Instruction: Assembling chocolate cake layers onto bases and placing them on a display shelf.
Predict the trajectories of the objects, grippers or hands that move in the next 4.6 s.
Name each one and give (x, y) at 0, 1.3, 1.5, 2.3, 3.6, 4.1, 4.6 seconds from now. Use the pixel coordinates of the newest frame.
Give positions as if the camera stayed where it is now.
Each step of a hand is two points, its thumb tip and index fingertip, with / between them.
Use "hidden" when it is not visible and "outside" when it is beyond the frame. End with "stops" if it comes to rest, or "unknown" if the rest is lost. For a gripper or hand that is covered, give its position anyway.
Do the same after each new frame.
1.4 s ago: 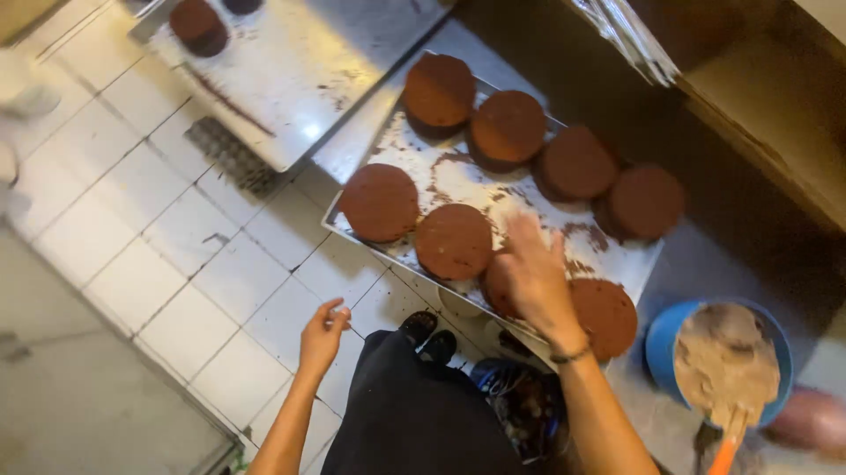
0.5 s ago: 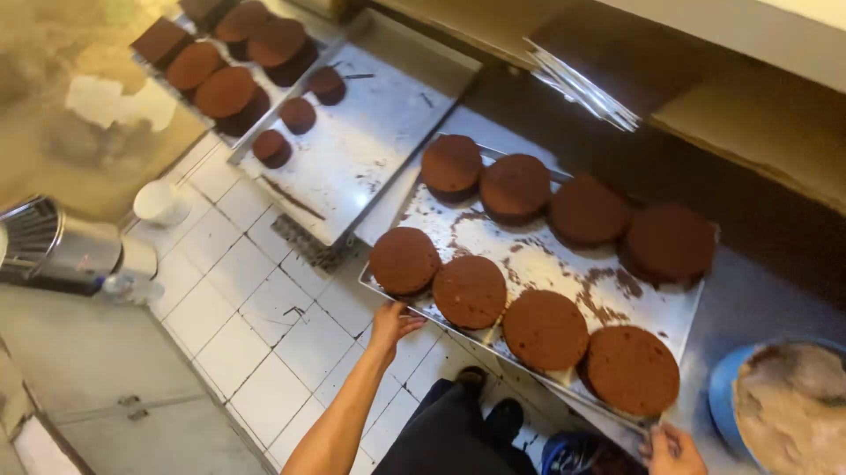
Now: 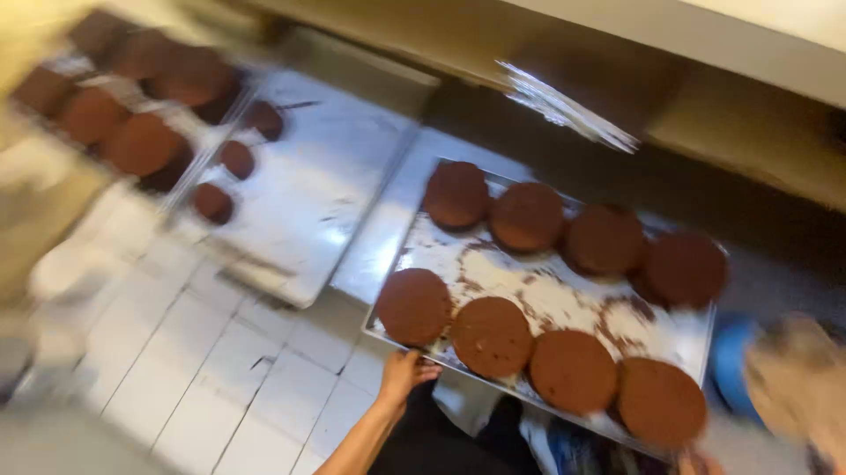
metal baking tray of round chocolate cakes: (549, 301) (527, 261) stops
metal baking tray with three small cakes: (304, 185) (304, 185) (304, 185) (249, 103) (261, 102) stops
round layered chocolate cake: (414, 307) (410, 262) stops
round layered chocolate cake: (490, 336) (478, 294) stops
stack of large silver cake boards: (582, 86) (582, 86) (582, 86) (582, 86) (582, 86) (582, 86) (561, 82)
left hand: (413, 352)/(422, 354) (249, 255)/(261, 261) (207, 217)/(229, 221) (208, 207)/(226, 217) outside (488, 67)/(482, 67) (503, 50)/(498, 67)

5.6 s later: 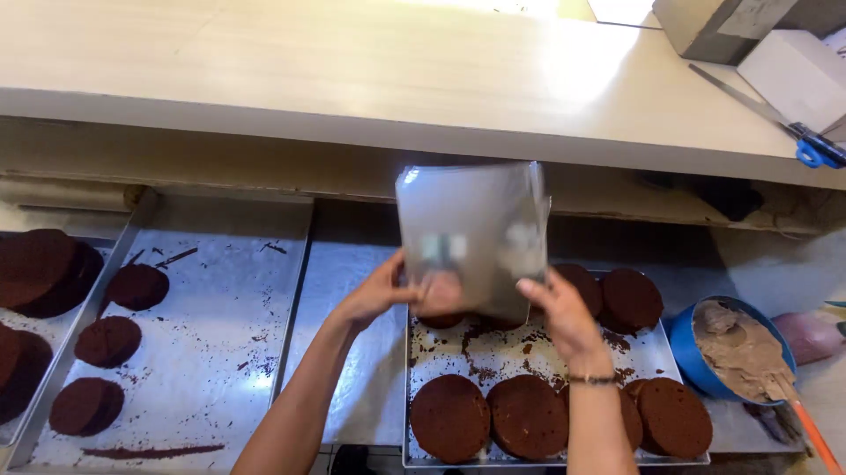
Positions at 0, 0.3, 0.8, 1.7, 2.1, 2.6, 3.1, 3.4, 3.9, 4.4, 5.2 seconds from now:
stack of large silver cake boards: (472, 240) (393, 304) (246, 290) (140, 177) stops
square foil cake board: hidden (464, 190) (464, 190) (464, 190) (464, 190) (425, 221) (144, 187) (169, 180) stops
stack of small silver cake boards: (471, 206) (471, 206) (471, 206) (471, 206) (471, 206) (471, 206) (471, 206) (482, 194) (479, 249) (365, 337) (358, 361)
left hand: (424, 302)/(426, 249) (351, 341)/(353, 311) (213, 336)/(210, 301) (138, 207)/(166, 208) (247, 279)/(259, 278) (341, 248)/(364, 242) (85, 205)/(97, 211) (140, 184)/(124, 170) (393, 215)/(419, 226) (324, 362)/(322, 309) (363, 407)/(357, 371)
right hand: (514, 282)/(522, 255) (438, 346)/(445, 320) (379, 293)/(376, 288) (272, 214)/(279, 208) (549, 238)/(547, 247) (481, 260)/(499, 250) (549, 230)/(559, 223) (535, 196)/(549, 213) (497, 285)/(506, 266) (391, 365)/(395, 349) (455, 474)/(486, 439)

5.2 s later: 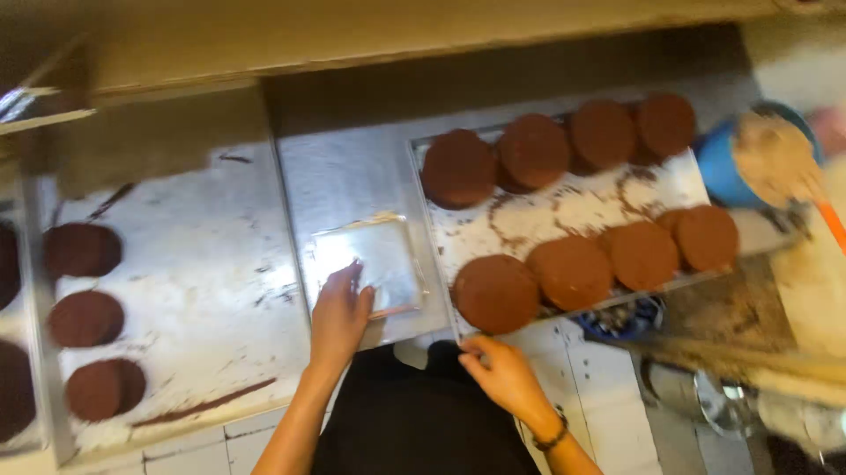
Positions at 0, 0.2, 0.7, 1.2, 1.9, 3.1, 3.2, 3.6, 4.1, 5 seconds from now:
round layered chocolate cake: (496, 293) (496, 293) (517, 295) (420, 271) (377, 255) stops
left hand: (383, 309)/(366, 275) (445, 288)/(430, 263) (492, 242)/(476, 245) (380, 215)/(377, 216) (315, 226)/(328, 222) (347, 322)/(338, 316) (353, 322)/(339, 312) (353, 322)/(342, 311) (355, 319)/(354, 319) (344, 318)/(347, 290)
right hand: (485, 348)/(508, 311) (520, 358)/(535, 322) (511, 347)/(519, 300) (456, 315)/(447, 271) (438, 299)/(428, 270) (440, 281)/(433, 269) (443, 287)/(435, 257) (423, 301)/(419, 282) (438, 279)/(437, 275) (430, 291)/(425, 267)

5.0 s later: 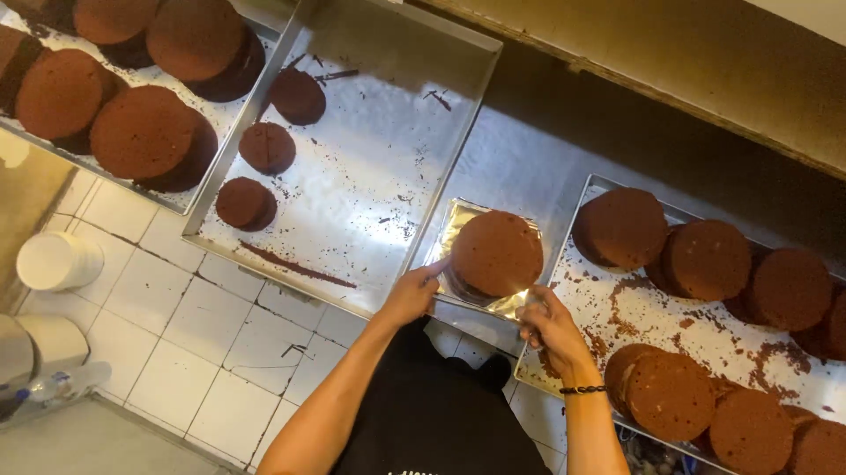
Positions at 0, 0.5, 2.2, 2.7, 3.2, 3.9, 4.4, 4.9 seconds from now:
round layered chocolate cake: (496, 255) (514, 273) outside outside outside hidden hidden hidden
round layered chocolate cake: (662, 393) (662, 393) (662, 393) (662, 393) (662, 393) (684, 411) (674, 383) (515, 265)
small square silver cake board: (489, 260) (512, 277) outside outside outside hidden hidden hidden
right hand: (520, 312)/(528, 290) (542, 337)/(550, 299) outside outside outside (672, 470)/(683, 439) (654, 437)/(662, 402) (537, 315)/(534, 273)

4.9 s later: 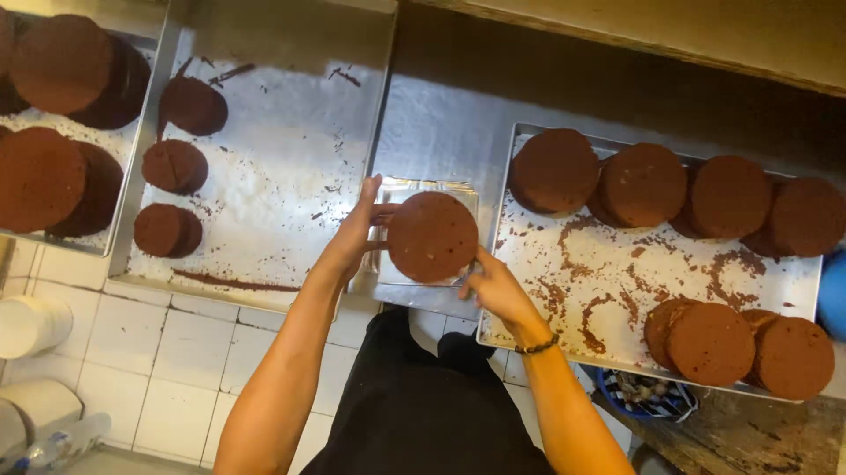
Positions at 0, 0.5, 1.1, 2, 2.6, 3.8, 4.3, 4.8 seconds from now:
round layered chocolate cake: (432, 236) (436, 232) (434, 229) (434, 229) (434, 229) (434, 229) (426, 230) (489, 299)
small square silver cake board: (426, 232) (426, 232) (435, 232) (428, 226) (426, 230) (432, 232) (423, 235) (484, 274)
left hand: (367, 178)/(380, 180) (379, 185)/(394, 184) (400, 269)/(382, 238) (384, 268)/(376, 256) (399, 273)/(374, 240) (380, 274)/(372, 269) (376, 271)/(371, 258) (414, 312)/(415, 283)
right hand: (469, 281)/(464, 238) (476, 293)/(468, 274) (474, 281)/(481, 280) (465, 268)/(495, 242) (451, 287)/(472, 261) (486, 284)/(502, 252) (459, 283)/(468, 256) (533, 342)/(543, 292)

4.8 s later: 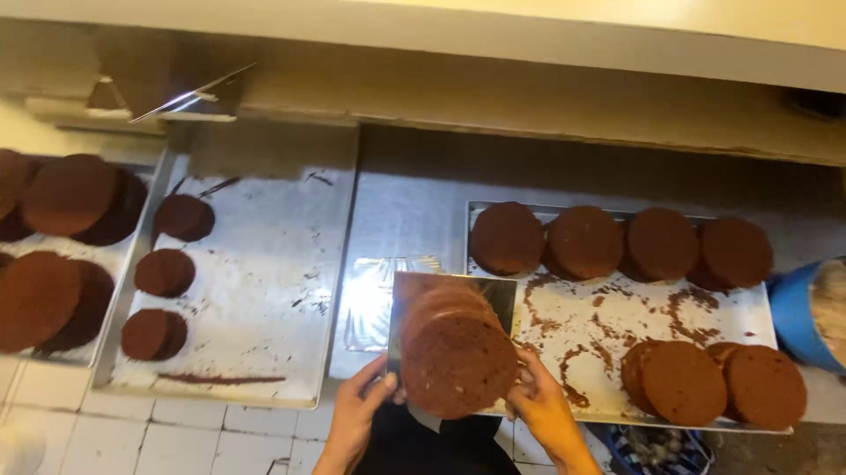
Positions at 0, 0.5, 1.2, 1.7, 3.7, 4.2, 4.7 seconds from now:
round layered chocolate cake: (456, 356) (485, 327) (500, 306) (513, 293) outside outside outside
small square silver cake board: (452, 336) (477, 326) (487, 302) (499, 290) (615, 0) outside outside
left hand: (393, 382)/(393, 355) (438, 374)/(445, 341) (456, 361)/(465, 334) (462, 353)/(471, 327) (584, 41)/(567, 41) outside outside
right hand: (511, 399)/(512, 350) (534, 373)/(536, 329) (504, 401)/(499, 346) (522, 402)/(515, 354) unknown

